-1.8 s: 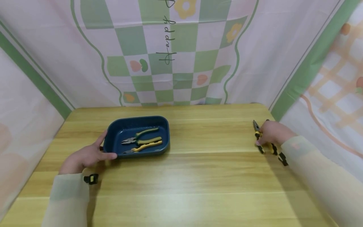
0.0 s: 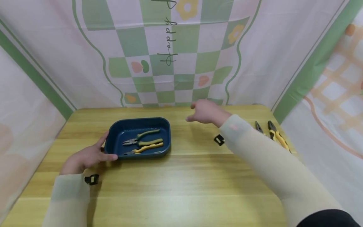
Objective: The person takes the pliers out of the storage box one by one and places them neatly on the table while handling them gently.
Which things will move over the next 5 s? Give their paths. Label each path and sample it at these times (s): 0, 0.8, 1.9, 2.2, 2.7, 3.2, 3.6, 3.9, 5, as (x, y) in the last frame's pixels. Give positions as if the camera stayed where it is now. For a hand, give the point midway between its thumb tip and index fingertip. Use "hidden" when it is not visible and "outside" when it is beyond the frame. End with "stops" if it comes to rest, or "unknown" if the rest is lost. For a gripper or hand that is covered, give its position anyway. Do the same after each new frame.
right hand: (196, 114) (155, 130) (161, 139) (161, 139) (160, 140) (149, 136) (152, 141) (153, 140) (150, 137)

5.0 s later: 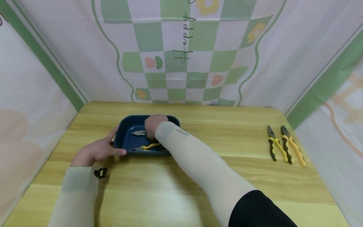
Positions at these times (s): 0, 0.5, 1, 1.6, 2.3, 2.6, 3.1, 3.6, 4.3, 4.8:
green and olive handled pliers: (146, 133) (147, 133) (146, 128) (151, 117) (175, 109) (183, 110) (194, 119) (197, 128) (198, 134) (198, 134)
right hand: (160, 135) (161, 135) (160, 132) (164, 122) (182, 112) (190, 114) (204, 125) (205, 131) (202, 139) (203, 139)

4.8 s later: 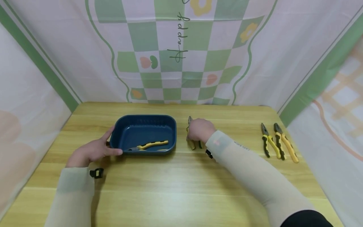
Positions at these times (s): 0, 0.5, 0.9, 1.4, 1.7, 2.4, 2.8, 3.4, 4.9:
green and olive handled pliers: (193, 132) (205, 135) (223, 136) (236, 137) (243, 137) (253, 138) stops
right hand: (199, 137) (209, 130) (227, 135) (243, 140) (250, 140) (257, 142) (260, 142) (259, 142) (175, 127)

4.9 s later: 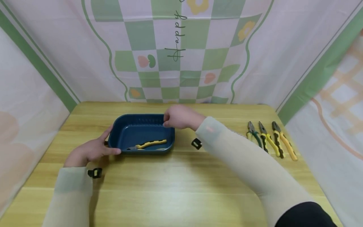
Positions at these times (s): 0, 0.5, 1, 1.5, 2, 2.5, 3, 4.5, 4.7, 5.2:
orange-yellow and black pliers: (145, 146) (145, 146) (145, 146) (144, 146) (144, 146) (144, 148) (145, 136) (145, 134) (145, 134) (145, 131)
right hand: (173, 126) (158, 132) (153, 137) (156, 142) (157, 143) (156, 142) (155, 131) (158, 137) (158, 137) (156, 134)

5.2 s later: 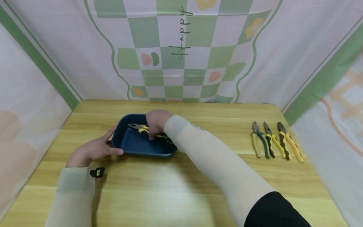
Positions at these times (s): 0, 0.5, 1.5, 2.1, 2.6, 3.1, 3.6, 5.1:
orange-yellow and black pliers: (148, 131) (151, 128) (167, 119) (186, 117) (205, 127) (210, 134) (212, 137) (224, 137)
right hand: (159, 134) (162, 130) (177, 123) (193, 121) (215, 130) (217, 137) (217, 143) (227, 137)

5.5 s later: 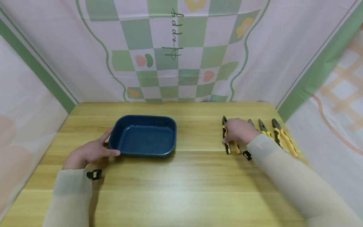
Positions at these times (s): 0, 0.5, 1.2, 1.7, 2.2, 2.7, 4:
orange-yellow and black pliers: (229, 134) (237, 134) stops
right hand: (231, 133) (239, 133) (242, 133) stops

